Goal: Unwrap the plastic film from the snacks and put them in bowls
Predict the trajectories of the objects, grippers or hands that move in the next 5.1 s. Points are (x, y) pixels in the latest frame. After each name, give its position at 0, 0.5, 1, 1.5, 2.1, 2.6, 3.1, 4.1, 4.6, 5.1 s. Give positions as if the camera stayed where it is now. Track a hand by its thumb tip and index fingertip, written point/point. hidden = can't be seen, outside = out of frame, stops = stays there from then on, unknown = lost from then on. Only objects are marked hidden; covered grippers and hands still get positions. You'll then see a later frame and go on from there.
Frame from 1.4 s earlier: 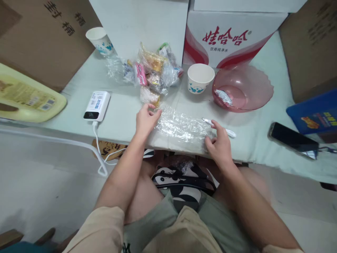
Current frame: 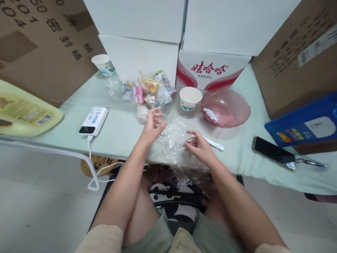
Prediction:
clear plastic film: (178, 146) (182, 139) (180, 145) (179, 143) (185, 135) (194, 143) (191, 135) (187, 139) (189, 120) (170, 126)
left hand: (165, 122)/(158, 113) (174, 130)/(166, 119) (173, 136)/(171, 134) (173, 129)/(167, 124) (177, 131)/(175, 131) (181, 131)/(180, 137) (183, 133)/(178, 124) (189, 133)/(186, 128) (176, 127)/(174, 120) (163, 120)/(171, 121)
right hand: (183, 143)/(184, 133) (192, 138)/(203, 122) (192, 140)/(188, 135) (186, 141)/(189, 125) (192, 137)/(195, 136) (213, 136)/(204, 141) (201, 137)/(204, 133) (188, 138)/(194, 131) (187, 121)/(197, 119) (172, 127)/(179, 116)

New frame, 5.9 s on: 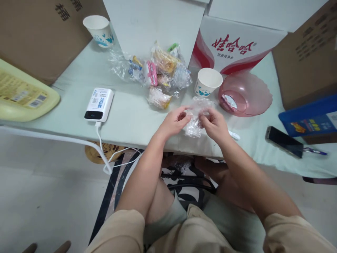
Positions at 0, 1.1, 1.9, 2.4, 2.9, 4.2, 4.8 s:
clear plastic film: (196, 118) (218, 89) hidden hidden hidden hidden hidden
yellow snack packet: (165, 60) (165, 60) (165, 60) (165, 60) (179, 46) (197, 127) (205, 133)
clear plastic film: (164, 59) (164, 59) (164, 59) (164, 59) (179, 39) (196, 130) (205, 132)
left hand: (193, 118)/(195, 110) (190, 112)/(187, 107) (182, 111)/(182, 112) (149, 100)/(149, 105) (148, 100)/(148, 105) (199, 119)/(200, 114) (203, 132)/(204, 135)
right hand: (196, 114)/(198, 116) (215, 95)/(221, 91) (202, 71)/(200, 72) (168, 78)/(167, 64) (177, 61)/(175, 56) (203, 141)/(200, 142) (208, 124)/(207, 127)

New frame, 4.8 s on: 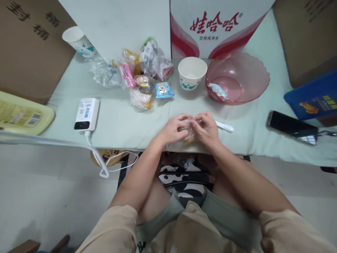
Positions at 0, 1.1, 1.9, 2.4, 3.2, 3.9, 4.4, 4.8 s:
yellow snack packet: (190, 131) (192, 124) (191, 117) (190, 112) (178, 106) (191, 118) stops
clear plastic film: (190, 130) (192, 122) (194, 117) (192, 113) (180, 107) (192, 120) (190, 128) (187, 131)
white utility knife: (221, 126) (221, 126) (221, 126) (221, 126) (194, 115) (214, 120) stops
left hand: (188, 130)/(191, 133) (191, 126)/(190, 112) (187, 116)/(182, 104) (197, 122)/(182, 99) (184, 116)/(174, 98) (181, 103)/(182, 106) (173, 104)/(171, 110) (187, 119)/(180, 119)
right hand: (190, 121)/(191, 124) (193, 120)/(196, 118) (201, 117)/(204, 112) (194, 120)/(198, 112) (200, 121)/(195, 124) (207, 125)/(205, 114) (201, 139)/(198, 141) (182, 161)/(174, 162)

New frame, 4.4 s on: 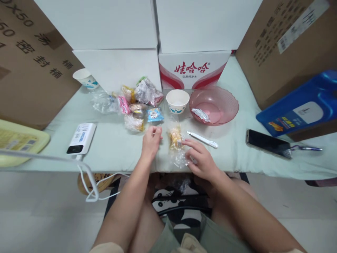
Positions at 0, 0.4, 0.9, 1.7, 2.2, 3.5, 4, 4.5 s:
yellow snack packet: (175, 137) (178, 138) (183, 142) (216, 137) (222, 115) stops
clear plastic film: (179, 149) (177, 151) (174, 154) (146, 155) (155, 147) (169, 147) (175, 151) (166, 149)
left hand: (162, 128)/(162, 133) (176, 140)/(170, 140) (163, 128)/(165, 131) (134, 124)/(135, 130) (150, 121)/(151, 128) (144, 137)/(143, 130) (150, 155)/(152, 156) (136, 144)/(134, 145)
right hand: (188, 159)/(186, 161) (172, 182)/(164, 184) (179, 147)/(183, 133) (219, 144)/(208, 132) (219, 109)/(219, 111) (195, 162)/(179, 151) (201, 161)/(189, 145) (191, 177)/(186, 155)

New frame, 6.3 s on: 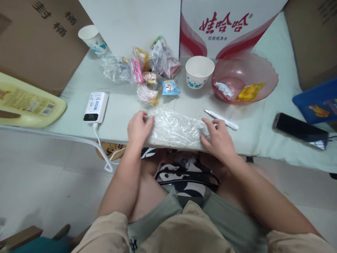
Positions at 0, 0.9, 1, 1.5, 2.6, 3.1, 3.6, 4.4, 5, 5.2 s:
clear plastic film: (177, 128) (182, 132) (183, 133) (191, 135) (187, 129) (188, 126) (188, 124) (191, 124) (198, 122) (199, 125)
left hand: (153, 118)/(149, 119) (162, 107)/(159, 106) (156, 102)/(154, 100) (179, 122)/(171, 106) (180, 125)/(178, 114) (183, 121)/(180, 118) (177, 121)/(178, 112) (178, 125)/(174, 108) (199, 125)/(197, 114) (198, 122)/(196, 122)
right hand: (202, 135)/(201, 120) (185, 128)/(180, 114) (186, 126)/(182, 113) (194, 120)/(204, 105) (198, 120)/(202, 107) (194, 122)/(197, 121) (203, 121)/(201, 118) (202, 124)/(207, 110) unknown

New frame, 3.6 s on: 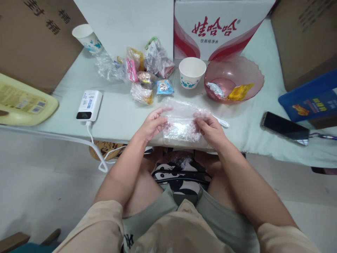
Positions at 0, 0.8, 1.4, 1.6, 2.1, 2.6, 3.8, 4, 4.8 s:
clear plastic film: (181, 122) (184, 122) (190, 120) (191, 123) (204, 59) hidden hidden hidden hidden
white utility knife: (219, 121) (219, 121) (219, 121) (219, 121) (219, 121) (219, 121) (210, 116) (208, 116) (195, 114)
film-wrapped pale and orange snack: (142, 93) (142, 93) (142, 93) (142, 93) (142, 93) (142, 93) (185, 109) (179, 106) (179, 121)
left hand: (170, 119)/(172, 111) (171, 123)/(167, 107) (191, 122)/(189, 113) (190, 120)/(189, 121) (176, 113)/(176, 114) (175, 113)/(176, 115) (185, 113)/(179, 94) (181, 104)/(174, 90) (179, 119)/(176, 103)
right hand: (194, 119)/(193, 116) (194, 121)/(199, 109) unknown

